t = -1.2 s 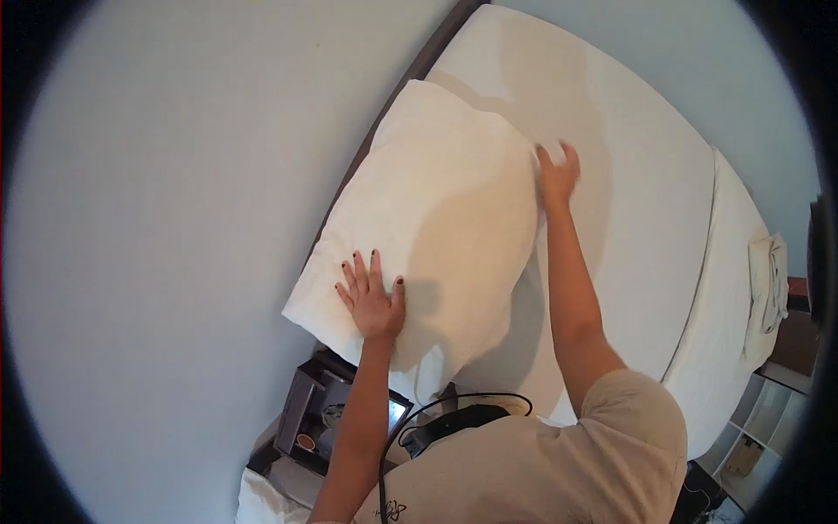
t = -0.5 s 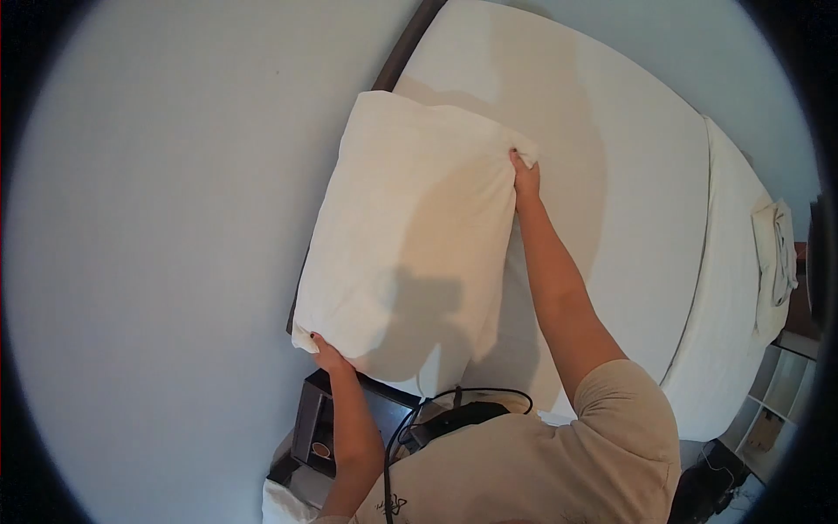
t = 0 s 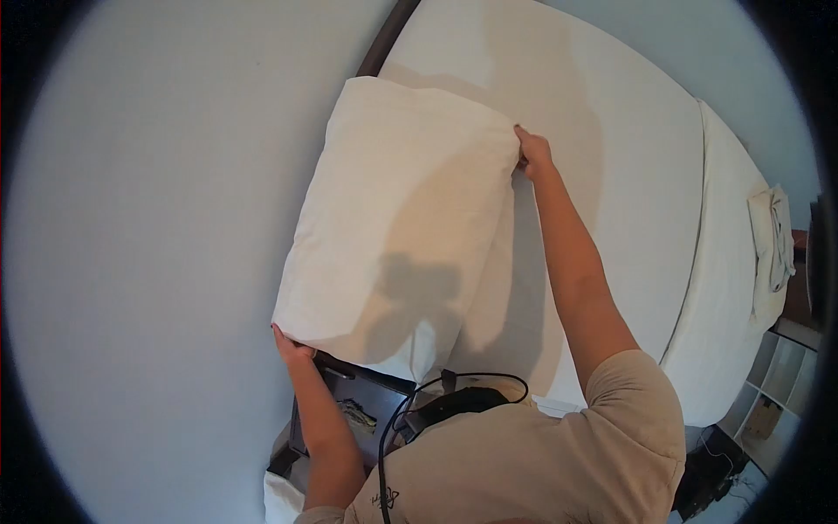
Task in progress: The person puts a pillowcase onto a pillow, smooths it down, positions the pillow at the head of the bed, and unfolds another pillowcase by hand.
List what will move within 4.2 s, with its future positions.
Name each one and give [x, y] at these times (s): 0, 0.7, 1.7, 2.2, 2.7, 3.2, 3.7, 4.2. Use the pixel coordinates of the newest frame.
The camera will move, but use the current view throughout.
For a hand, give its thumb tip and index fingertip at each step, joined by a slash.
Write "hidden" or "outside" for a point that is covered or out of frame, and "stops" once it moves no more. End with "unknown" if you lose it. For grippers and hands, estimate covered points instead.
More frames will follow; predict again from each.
left hand: [277, 320]/[288, 312] [412, 286]/[393, 257] [437, 353]/[429, 321] [428, 364]/[442, 343] [456, 380]/[462, 350] [512, 379]/[511, 353] [656, 388]/[648, 388] [657, 363]/[652, 355]
right hand: [522, 132]/[527, 134] [414, 226]/[398, 200] [497, 208]/[512, 207] [524, 254]/[536, 237] [593, 349]/[598, 341] [633, 443]/[638, 436] [691, 443]/[695, 434] [732, 405]/[738, 391]

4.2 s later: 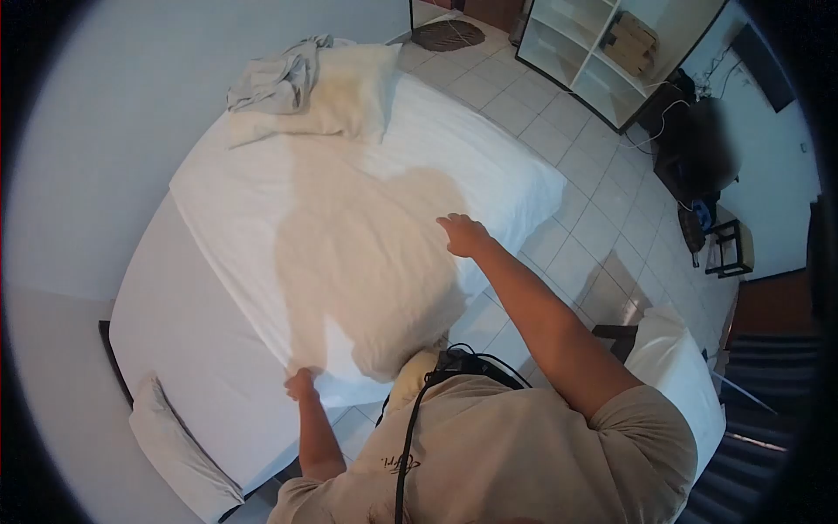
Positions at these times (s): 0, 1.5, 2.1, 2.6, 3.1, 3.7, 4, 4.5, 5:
bare yellowed pillow: [334, 100] [334, 100] [334, 100] [356, 94] [361, 82] [371, 64] stops
light grey pillowcase: [278, 79] [278, 79] [278, 79] [278, 79] [285, 78] [311, 5] [314, 20] [330, 25] [324, 4]
left hand: [311, 367]/[298, 372] [518, 193]/[463, 176] [480, 180]/[459, 186] [383, 101]/[384, 107] [385, 109]/[378, 111] [302, 49]/[292, 75] [296, 39]/[285, 45] outside outside
right hand: [450, 244]/[437, 223] [459, 124]/[431, 113] [455, 111]/[426, 111] [356, 61]/[340, 61] [284, 61]/[278, 65] outside outside outside outside

